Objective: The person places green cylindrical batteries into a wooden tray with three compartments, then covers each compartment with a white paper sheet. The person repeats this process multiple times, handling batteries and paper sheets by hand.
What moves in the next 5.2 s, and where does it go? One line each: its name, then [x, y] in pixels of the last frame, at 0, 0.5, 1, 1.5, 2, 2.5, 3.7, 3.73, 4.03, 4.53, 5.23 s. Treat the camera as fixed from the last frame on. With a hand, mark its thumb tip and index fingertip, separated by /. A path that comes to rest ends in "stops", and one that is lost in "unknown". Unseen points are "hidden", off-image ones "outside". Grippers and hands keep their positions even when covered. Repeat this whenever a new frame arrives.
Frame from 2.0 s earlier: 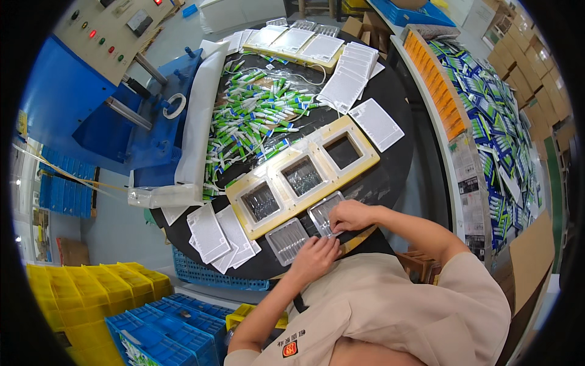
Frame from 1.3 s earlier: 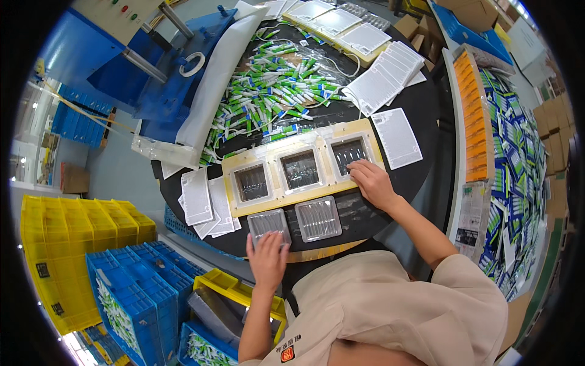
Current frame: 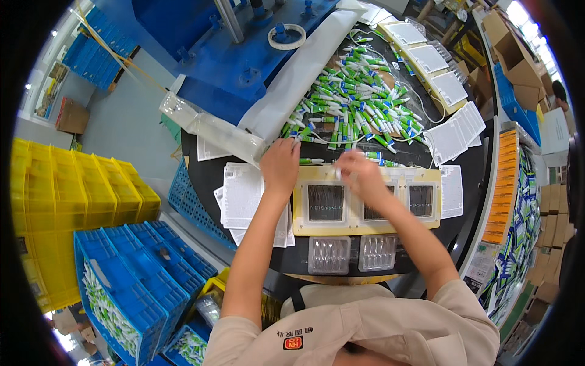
green and white tube: [339, 171] [322, 203] [320, 194] [322, 200] stops
green and white tube: hidden hidden [347, 138] [327, 197] stops
green and white tube: hidden hidden hidden hidden hidden [329, 205] [334, 197] [334, 197] [333, 195] [346, 200] [346, 200]
green and white tube: hidden hidden hidden hidden hidden [373, 152] [345, 202] [345, 202] [341, 196] [352, 199] [352, 199]
left hand: [298, 148]/[293, 147] [314, 217]/[317, 210] [326, 225]/[324, 205] [322, 226]/[321, 203] [305, 145]/[309, 139] [294, 173]/[294, 169] [333, 215]/[327, 202] [333, 216]/[327, 203] [332, 222]/[330, 204] [306, 157]/[304, 150] [326, 195]/[327, 189]
right hand: [341, 174]/[335, 165] [338, 163]/[340, 156] [336, 145]/[340, 141] [336, 222]/[328, 212] [334, 125]/[348, 123] [360, 155]/[357, 147] [339, 219]/[340, 199] [340, 220]/[341, 199] [335, 212]/[334, 196] [342, 145]/[357, 140] [366, 150]/[370, 150]

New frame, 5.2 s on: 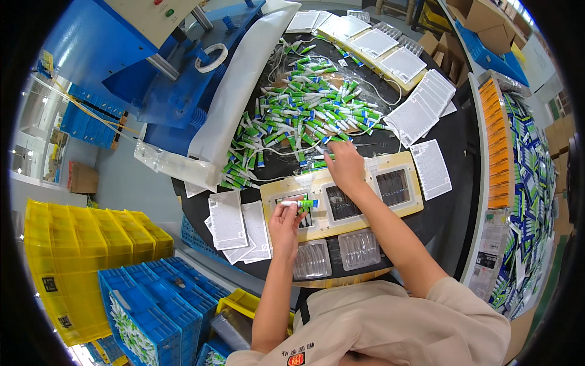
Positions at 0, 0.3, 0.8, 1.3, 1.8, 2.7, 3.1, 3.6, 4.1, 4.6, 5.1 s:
green and white tube: [300, 203] [307, 204] [332, 197] stops
green and white tube: hidden [326, 136] [345, 196] [340, 201] stops
green and white tube: hidden hidden hidden hidden [362, 179] [346, 199] stops
green and white tube: hidden hidden hidden hidden hidden hidden [347, 145] [353, 196] stops
green and white tube: hidden hidden hidden hidden hidden hidden hidden hidden [352, 164] [356, 192] [361, 193]
green and white tube: hidden hidden hidden hidden hidden hidden hidden [300, 131] [294, 152] [346, 208] [360, 205]
left hand: [293, 205]/[294, 199] [306, 210]/[303, 201] [333, 219]/[335, 208] [331, 212]/[331, 200] [306, 150]/[293, 155] [295, 131]/[288, 138] [303, 144]/[290, 142] [303, 141]/[294, 143] [293, 168]/[290, 166] [331, 215]/[331, 206] [345, 213]/[347, 204]
right hand: [326, 153]/[331, 152] [326, 147]/[330, 146] [351, 209]/[351, 200] [349, 180]/[352, 174] [369, 190]/[369, 181] [344, 187]/[350, 180] [352, 149]/[352, 143] [348, 179]/[353, 174] [354, 169]/[352, 163] [352, 217]/[355, 199] [353, 129]/[360, 124]

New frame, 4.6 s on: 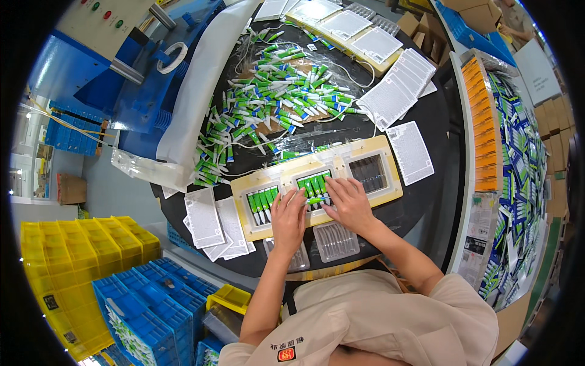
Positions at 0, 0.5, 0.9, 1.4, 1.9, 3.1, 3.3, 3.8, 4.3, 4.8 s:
green and white tube: [315, 199] [330, 196] [332, 187] [356, 171] stops
green and white tube: hidden [329, 105] [368, 172] [364, 171] stops
green and white tube: hidden hidden hidden hidden hidden hidden hidden hidden [337, 93] [377, 164]
left hand: [305, 206]/[304, 197] [320, 203]/[320, 194] [329, 197]/[327, 187] [350, 197]/[358, 184] [316, 152]/[322, 138] [361, 188]/[368, 182] [375, 186]/[378, 177] [383, 203]/[383, 177] [376, 200]/[372, 172] [372, 200]/[372, 172]
right hand: [327, 206]/[329, 188] [326, 115]/[333, 109] [377, 182]/[367, 169] [368, 189]/[362, 177] [367, 133]/[365, 125] [382, 185]/[377, 177] [398, 180]/[394, 172] [372, 111]/[368, 106] [338, 96]/[342, 93] [378, 170]/[382, 165]

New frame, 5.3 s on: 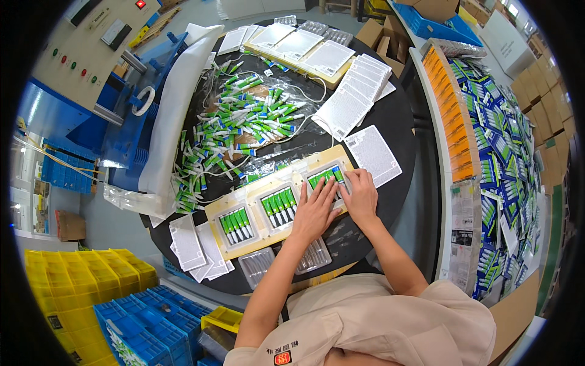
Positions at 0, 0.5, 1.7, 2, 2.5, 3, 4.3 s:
white printed card: [373, 156] [373, 156] [373, 156] [373, 156] [373, 156] [372, 155] [334, 187]
right hand: [342, 186]/[347, 173] [344, 188]/[345, 175] [339, 183]/[344, 168] [350, 182]/[349, 172] [339, 181]/[345, 183] [388, 182]/[374, 157] [357, 221]/[338, 198]

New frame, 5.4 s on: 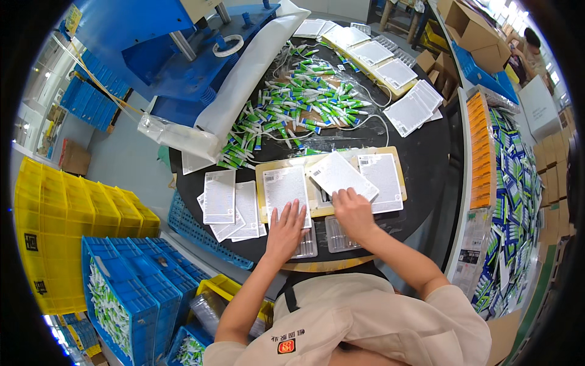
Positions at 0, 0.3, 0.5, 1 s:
left hand: [305, 230]/[304, 206] [306, 228]/[306, 207] [293, 209]/[282, 186] [297, 213]/[288, 189]
right hand: [339, 205]/[337, 196] [327, 208]/[328, 205] [323, 205]/[330, 186] [319, 185]/[323, 165]

